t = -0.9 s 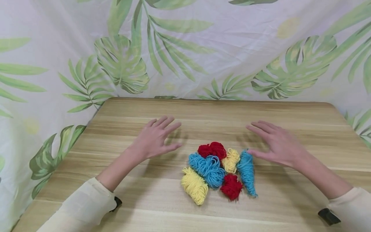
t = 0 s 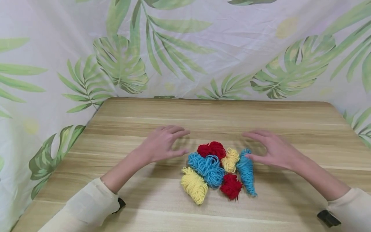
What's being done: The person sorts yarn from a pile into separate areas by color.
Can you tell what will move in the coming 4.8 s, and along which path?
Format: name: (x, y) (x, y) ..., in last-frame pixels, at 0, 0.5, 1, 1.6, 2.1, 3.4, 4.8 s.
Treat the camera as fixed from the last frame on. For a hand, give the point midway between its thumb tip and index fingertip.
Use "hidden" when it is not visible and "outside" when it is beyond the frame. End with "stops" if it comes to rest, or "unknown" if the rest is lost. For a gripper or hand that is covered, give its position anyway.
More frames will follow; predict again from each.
tapered blue yarn bundle: (246, 171) (246, 171) (246, 171) (246, 171) (247, 172) (256, 164) (263, 137)
left hand: (183, 141) (188, 150) (191, 155) (194, 159) stops
right hand: (236, 144) (236, 148) (237, 151) (240, 156) (241, 159) (255, 150) (270, 131)

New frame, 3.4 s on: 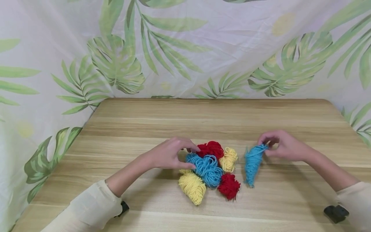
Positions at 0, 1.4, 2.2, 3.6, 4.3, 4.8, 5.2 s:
tapered blue yarn bundle: (253, 164) (261, 136) (271, 125) (287, 118) (291, 118) (292, 117) (294, 118)
right hand: (253, 150) (268, 130) (278, 123) (294, 120) (298, 120) (300, 119) (302, 121)

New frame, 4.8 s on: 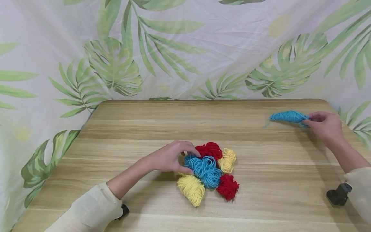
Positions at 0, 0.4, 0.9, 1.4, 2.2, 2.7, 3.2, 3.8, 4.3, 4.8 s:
loose blue yarn bundle: (205, 171) (205, 171) (204, 171) (204, 171) (204, 171) (204, 170) (204, 169) (204, 167) (206, 163) (213, 160)
left hand: (191, 165) (191, 166) (190, 166) (189, 165) (189, 165) (189, 163) (189, 163) (187, 161) (188, 157) (195, 153)

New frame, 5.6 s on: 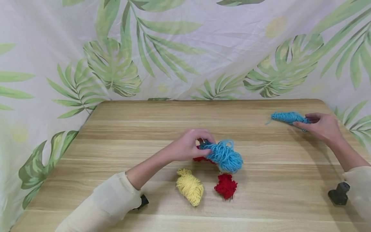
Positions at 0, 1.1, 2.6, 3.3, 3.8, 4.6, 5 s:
loose blue yarn bundle: (223, 155) (235, 147) (253, 133) (256, 128) (261, 129) (267, 127) (270, 128)
left hand: (206, 150) (218, 142) (238, 129) (241, 124) (245, 125) (251, 124) (254, 125)

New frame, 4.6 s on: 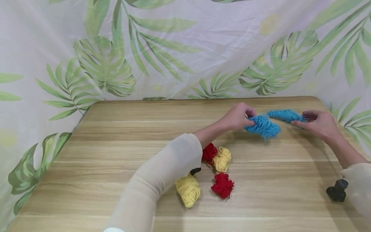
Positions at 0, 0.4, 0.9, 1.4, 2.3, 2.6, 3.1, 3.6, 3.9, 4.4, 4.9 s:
loose blue yarn bundle: (263, 126) (265, 126) (267, 125) (268, 125) (274, 124) (276, 125) (278, 125) (277, 126) (276, 126) stops
left hand: (247, 123) (250, 124) (252, 122) (253, 122) (260, 119) (260, 121) (260, 122) (259, 124) (258, 124) (253, 124) (243, 119)

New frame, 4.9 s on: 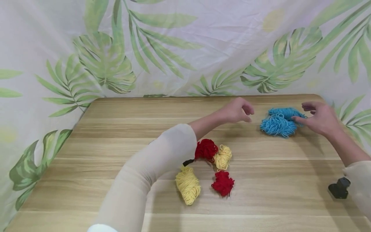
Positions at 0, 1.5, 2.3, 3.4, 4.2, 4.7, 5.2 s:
oblong red yarn bundle: (206, 150) (206, 150) (206, 150) (206, 150) (202, 151) (202, 140) (203, 129)
left hand: (244, 118) (209, 123) (200, 135) (198, 147) (195, 144) (195, 135) (195, 126)
right hand: (289, 112) (258, 119) (249, 123) (241, 128) (235, 133) (234, 135) (232, 139)

